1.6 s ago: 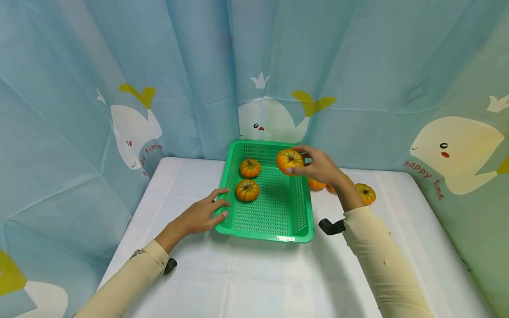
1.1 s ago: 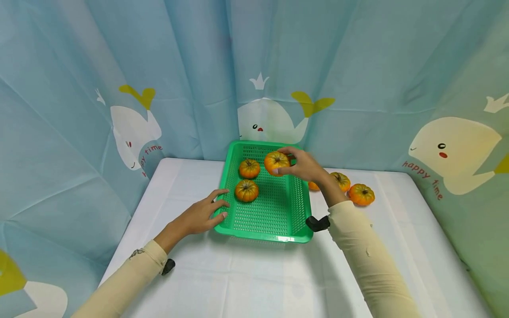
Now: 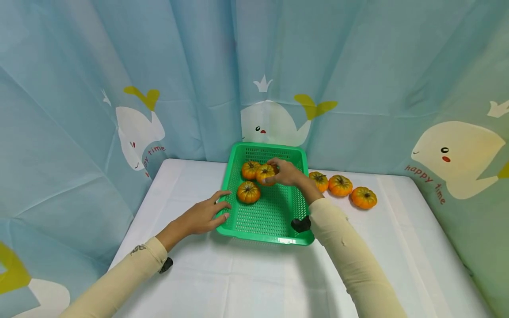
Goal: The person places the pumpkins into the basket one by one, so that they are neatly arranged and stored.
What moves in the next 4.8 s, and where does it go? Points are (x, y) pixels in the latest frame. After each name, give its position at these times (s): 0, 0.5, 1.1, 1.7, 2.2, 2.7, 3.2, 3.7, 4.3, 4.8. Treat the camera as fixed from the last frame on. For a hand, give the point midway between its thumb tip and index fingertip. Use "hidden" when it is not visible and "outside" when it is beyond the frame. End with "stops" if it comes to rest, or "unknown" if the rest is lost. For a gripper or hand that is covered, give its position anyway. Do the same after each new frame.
small orange pumpkin: (266, 175) (265, 177) (264, 181) (260, 185) (256, 187) (253, 189) stops
small orange pumpkin: (249, 193) (249, 193) (246, 195) (245, 201) (244, 206) stops
right hand: (275, 172) (275, 173) (273, 177) (270, 182) (267, 184) (265, 185) stops

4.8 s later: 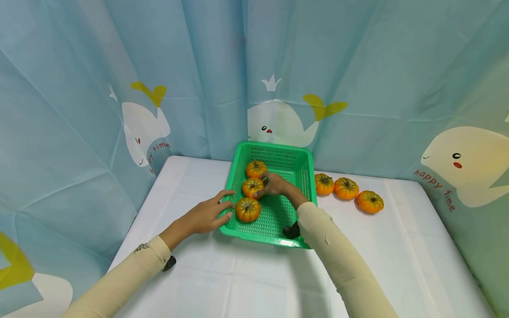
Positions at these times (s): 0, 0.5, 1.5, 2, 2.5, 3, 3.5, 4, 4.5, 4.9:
right hand: (267, 186) (269, 187) (285, 172) (314, 174) (353, 177) (372, 190) (378, 197) stops

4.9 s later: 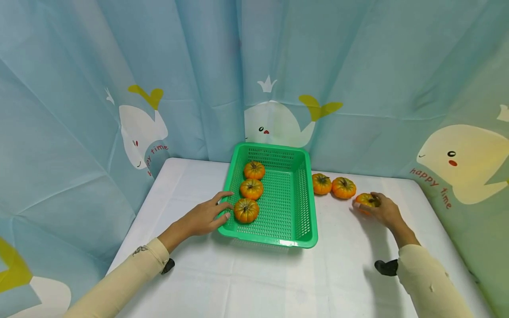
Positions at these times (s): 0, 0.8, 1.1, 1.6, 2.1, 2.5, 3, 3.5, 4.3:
small orange pumpkin: (366, 203) (364, 198) (362, 193) (354, 185) (344, 179) (338, 176) (325, 175) (314, 170) (299, 164)
right hand: (376, 199) (374, 195) (372, 191) (362, 181) (352, 176) (346, 173) (333, 171) (322, 167) (306, 161)

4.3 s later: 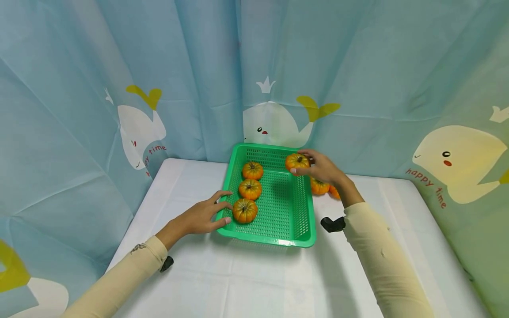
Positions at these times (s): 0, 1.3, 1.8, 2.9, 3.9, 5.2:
small orange pumpkin: (297, 163) (280, 167) (277, 169) (275, 174) stops
right hand: (304, 161) (288, 165) (287, 166) (286, 172) (286, 174) (286, 168)

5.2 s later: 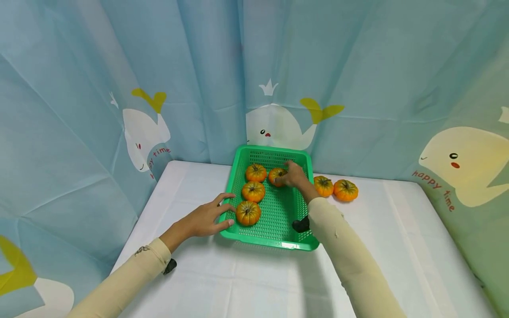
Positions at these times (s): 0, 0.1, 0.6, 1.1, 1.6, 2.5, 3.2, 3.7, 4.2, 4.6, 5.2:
small orange pumpkin: (345, 191) (345, 191) (345, 191) (345, 191) (345, 191) (344, 190) (344, 192) (344, 195) (347, 195) (348, 190) (346, 180)
right hand: (290, 170) (290, 168) (291, 159) (322, 160) (351, 172) (357, 187) (356, 189) (356, 192) (359, 193) (358, 189) (356, 179)

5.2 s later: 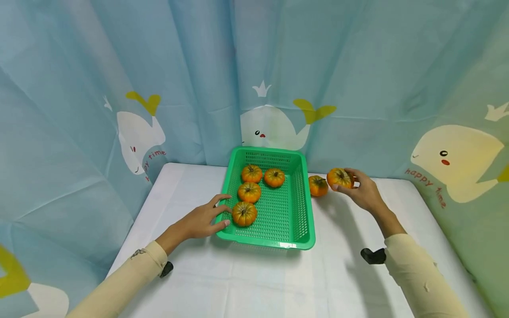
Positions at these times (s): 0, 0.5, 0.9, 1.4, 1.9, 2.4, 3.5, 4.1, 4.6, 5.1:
small orange pumpkin: (340, 179) (325, 178) (313, 179) (303, 176) (293, 176) (288, 176) (276, 182) (274, 188) (271, 191) (272, 195)
right hand: (350, 178) (335, 176) (322, 177) (313, 175) (302, 174) (296, 173) (285, 179) (282, 184) (279, 188) (281, 191)

